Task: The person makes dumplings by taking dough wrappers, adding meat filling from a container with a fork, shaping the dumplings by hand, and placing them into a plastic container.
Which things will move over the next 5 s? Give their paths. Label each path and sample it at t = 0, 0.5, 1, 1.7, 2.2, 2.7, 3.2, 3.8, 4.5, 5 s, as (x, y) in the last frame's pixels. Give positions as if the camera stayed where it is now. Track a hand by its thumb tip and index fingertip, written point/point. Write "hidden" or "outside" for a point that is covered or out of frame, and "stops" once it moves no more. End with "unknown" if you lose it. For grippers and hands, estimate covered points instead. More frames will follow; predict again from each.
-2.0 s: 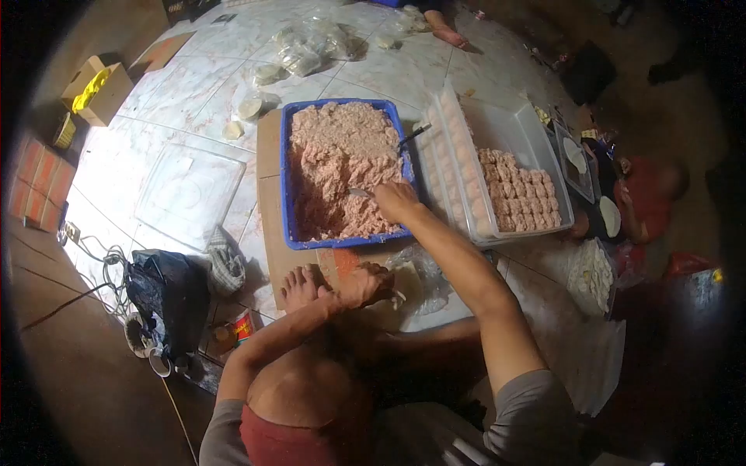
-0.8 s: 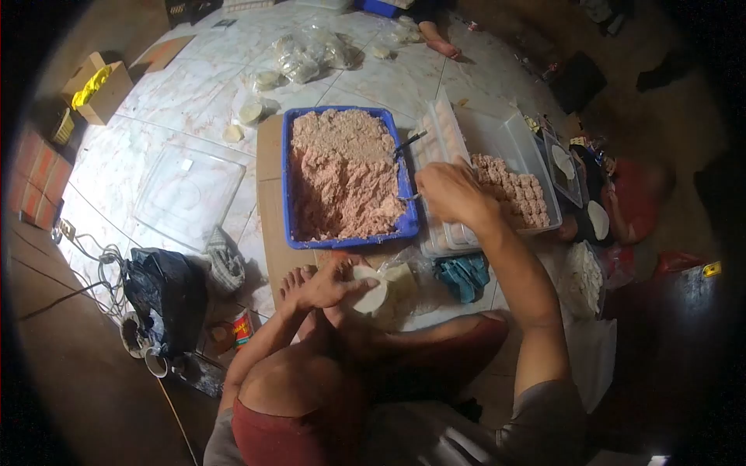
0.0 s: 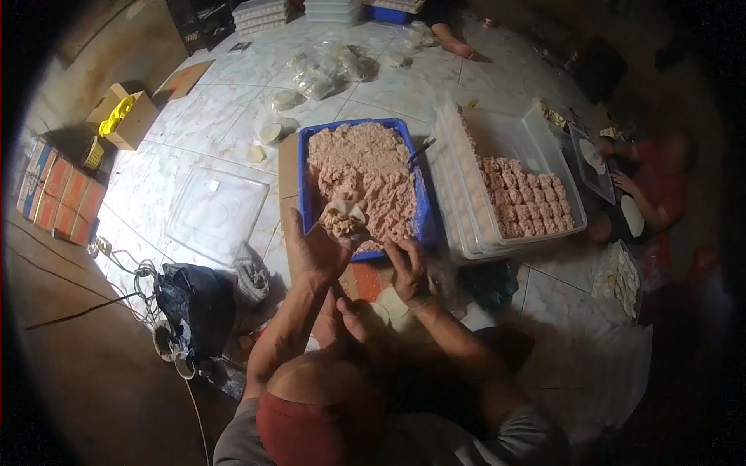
metal fork: (373, 241) (386, 241) (403, 239) (359, 261) (376, 268) (388, 274) (391, 273) (382, 276) (398, 277) (381, 289)
dumpling wrapper with meat filling: (343, 221) (336, 261) (347, 289) (351, 283) (344, 264) (364, 282) (343, 253) (348, 254) (338, 255) (359, 258)
left hand: (292, 206)/(334, 188) (303, 231)/(348, 244) (325, 257)/(357, 275) (314, 249)/(362, 263) (306, 231)/(360, 244) (336, 236)/(367, 243) (361, 261)/(353, 247) (364, 264)/(360, 254) (372, 262)/(349, 236) (383, 276)/(365, 250)
right hand: (399, 258)/(388, 237) (425, 239)/(410, 238) (417, 234)/(417, 235) (390, 262)/(387, 261) (406, 281)/(393, 270) (376, 278)/(373, 272) (394, 287)/(385, 291) (393, 286)/(391, 288) (400, 294)/(394, 293) (390, 299)/(386, 295)

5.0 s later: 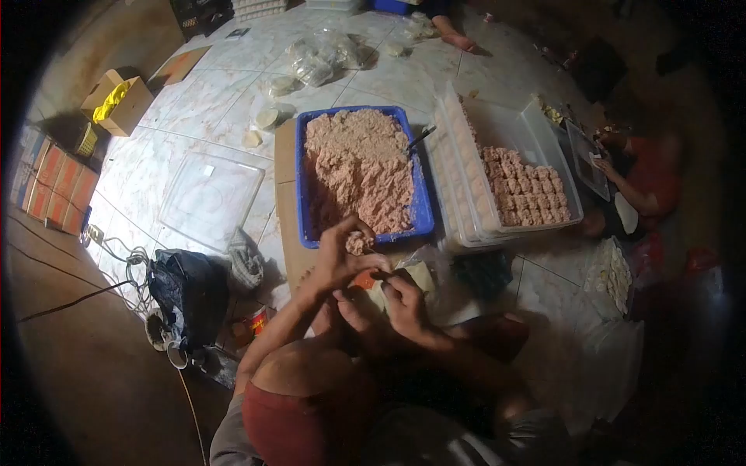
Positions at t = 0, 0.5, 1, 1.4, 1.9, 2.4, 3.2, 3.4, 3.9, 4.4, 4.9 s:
metal fork: (379, 275) (393, 251) (395, 248) (386, 241) (383, 251) (393, 251) (572, 326) (574, 328) (594, 278) (489, 209) hidden
dumpling wrapper with meat filling: (358, 242) (358, 236) (358, 232) (362, 233) (359, 241) (362, 235) (528, 146) (530, 160) (522, 155) hidden hidden
left hand: (383, 261)/(364, 234) (371, 238)/(359, 226) (372, 248)/(360, 229) (373, 254)/(366, 233) (376, 251)/(366, 237) (378, 255)/(374, 231) (550, 158)/(526, 150) (555, 169)/(521, 161) (536, 161)/(517, 136) (378, 255)/(378, 222) (325, 293)/(312, 265)
right hand: (388, 285)/(384, 280) (414, 262)/(411, 258) (418, 259)/(415, 254) (421, 250)/(418, 249) (413, 259)/(408, 255) (421, 260)/(420, 256) (573, 339)/(570, 338) (574, 343)/(572, 341) (605, 302)/(604, 293) (437, 286)/(429, 250) (433, 309)/(416, 306)

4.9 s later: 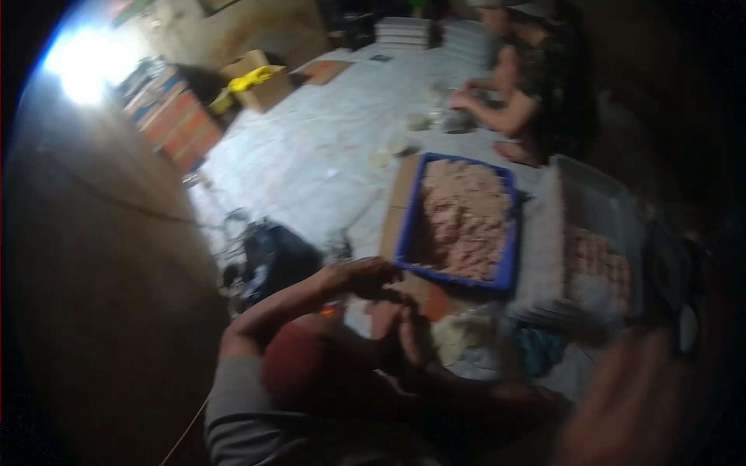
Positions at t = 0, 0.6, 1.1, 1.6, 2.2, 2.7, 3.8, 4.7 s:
metal fork: hidden hidden hidden (497, 255) (489, 261) (446, 267) (429, 239) (413, 283)
dumpling wrapper with meat filling: hidden hidden hidden (441, 317) (433, 257) (427, 247) (358, 253) (410, 263)
left hand: (400, 301)/(399, 277) (417, 316)/(411, 299) (413, 317)/(407, 293) (413, 314)/(409, 298) (420, 228)/(437, 237) (397, 218)/(437, 227) (333, 236)/(366, 245) (381, 239)/(415, 246)
right hand: (480, 337)/(468, 328) (496, 240)/(498, 240) (494, 252)/(496, 257) (507, 247)/(509, 251) (493, 265)/(494, 261) (456, 285)/(453, 271) (442, 243)/(440, 240) (423, 296)/(427, 277)

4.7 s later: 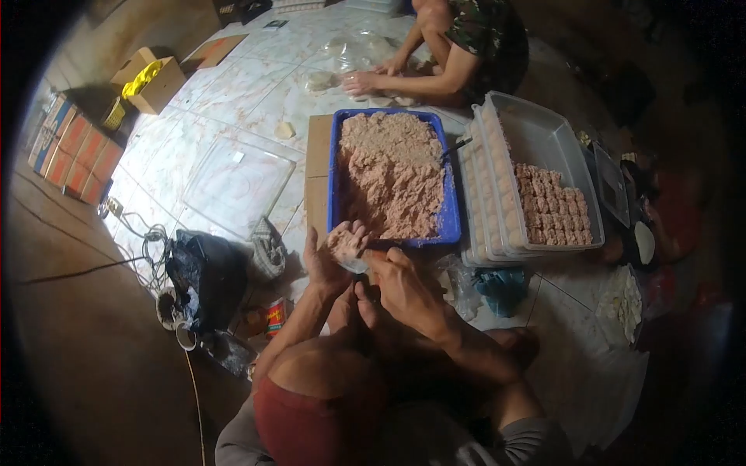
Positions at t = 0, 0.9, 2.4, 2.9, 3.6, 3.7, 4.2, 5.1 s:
metal fork: (359, 266) (400, 261) (429, 208) (414, 257) (415, 274) (400, 278) (405, 276) (413, 242)
dumpling wrapper with meat filling: (347, 241) (326, 273) (370, 235) (377, 238) (364, 233) (380, 244) (385, 240) (346, 260)
left hand: (308, 223)/(349, 220) (293, 253)/(336, 260) (392, 253)/(393, 240) (397, 248)/(387, 234) (399, 252)/(382, 222) (406, 256)/(392, 236) (410, 257)/(393, 232) (370, 271)/(362, 261)
right hand: (374, 277)/(372, 255) (411, 283)/(409, 271) (420, 236)/(420, 229) (429, 267)/(425, 257) (415, 287)/(406, 286) (407, 286)/(401, 283) (408, 277)/(404, 274) (432, 252)/(427, 244)

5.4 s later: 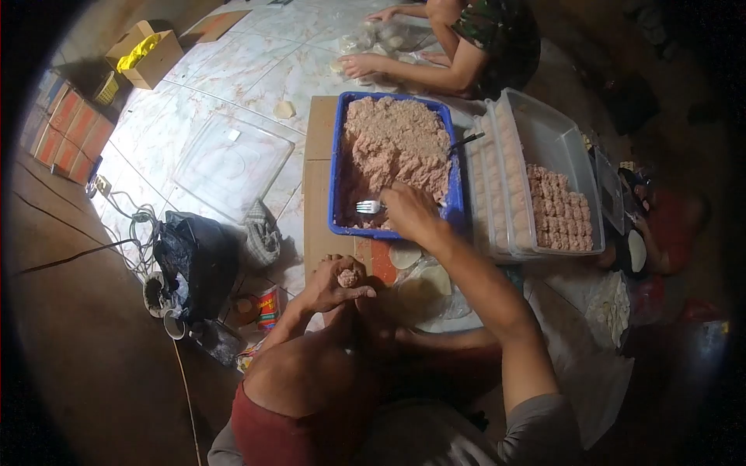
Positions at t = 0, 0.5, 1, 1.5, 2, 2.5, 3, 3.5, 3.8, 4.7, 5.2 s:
metal fork: (373, 207) (378, 226) (385, 250) (395, 247) (412, 238) (430, 237) (405, 249) (412, 238) (433, 264) (422, 221) (449, 221)
dumpling wrapper with meat filling: (349, 277) (337, 276) (352, 243) (368, 235) (371, 233) (358, 229) (372, 235) (372, 234) (362, 241) (371, 226) (481, 237)
left hand: (369, 291)/(361, 277) (357, 290)/(347, 271) (372, 256)/(356, 241) (381, 248)/(377, 228) (398, 248)/(390, 223) (397, 243)/(379, 223) (389, 248)/(382, 220) (395, 253)/(382, 227) (391, 259)/(380, 238) (394, 249)/(385, 221) (395, 273)/(397, 240)
right hand: (397, 204)/(391, 199) (371, 213)/(369, 212) (412, 257)/(413, 256) (422, 258)/(419, 255) (433, 261)/(433, 259) (450, 260)/(449, 259) (438, 268)/(437, 263) (441, 250)/(440, 248) (439, 281)/(438, 284) (445, 241)/(446, 234) (479, 245)/(491, 220)

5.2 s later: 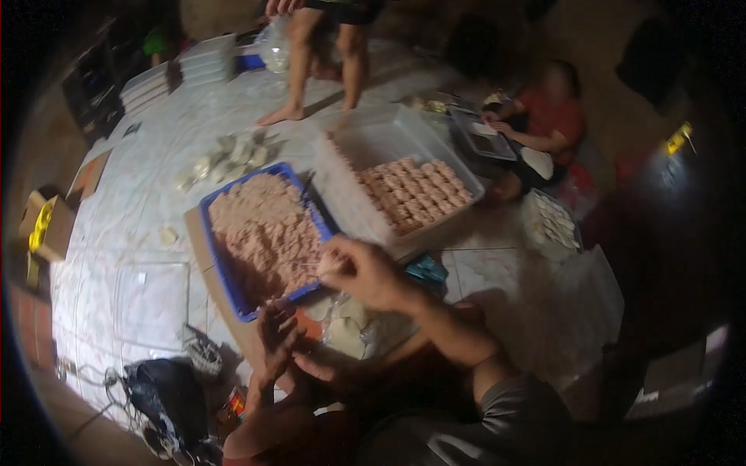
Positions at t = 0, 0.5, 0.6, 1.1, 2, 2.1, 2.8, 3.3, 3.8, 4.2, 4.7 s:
metal fork: (305, 268) (305, 268) (305, 268) (305, 268) (291, 251) (301, 261) (352, 284) (372, 293) (366, 300) (365, 307) (360, 298)
dumpling wrapper with meat filling: (330, 266) (422, 144) (419, 155) (410, 163) hidden hidden hidden hidden hidden hidden hidden
round dough wrapper: hidden hidden hidden hidden hidden hidden (346, 323) (356, 312) (352, 318) (347, 325) (338, 325)
left hand: (294, 330)/(283, 303) (326, 336)/(317, 325) (322, 335)/(315, 326) (330, 343)/(325, 331) (290, 344)/(274, 335) (292, 343)/(278, 335) (308, 339)/(301, 332) (349, 318)/(343, 304) (296, 348)/(279, 335) (289, 347)/(276, 337) (330, 324)/(327, 319)
right hand: (328, 274)/(327, 248) (416, 145)/(416, 140) (410, 150)/(415, 151) (395, 142)/(398, 140) (317, 244)/(315, 241) (328, 256)/(326, 253) (362, 302)/(369, 295) (380, 305)/(384, 304) (367, 318)/(366, 305) (366, 320)/(372, 315) (360, 308)/(362, 308)

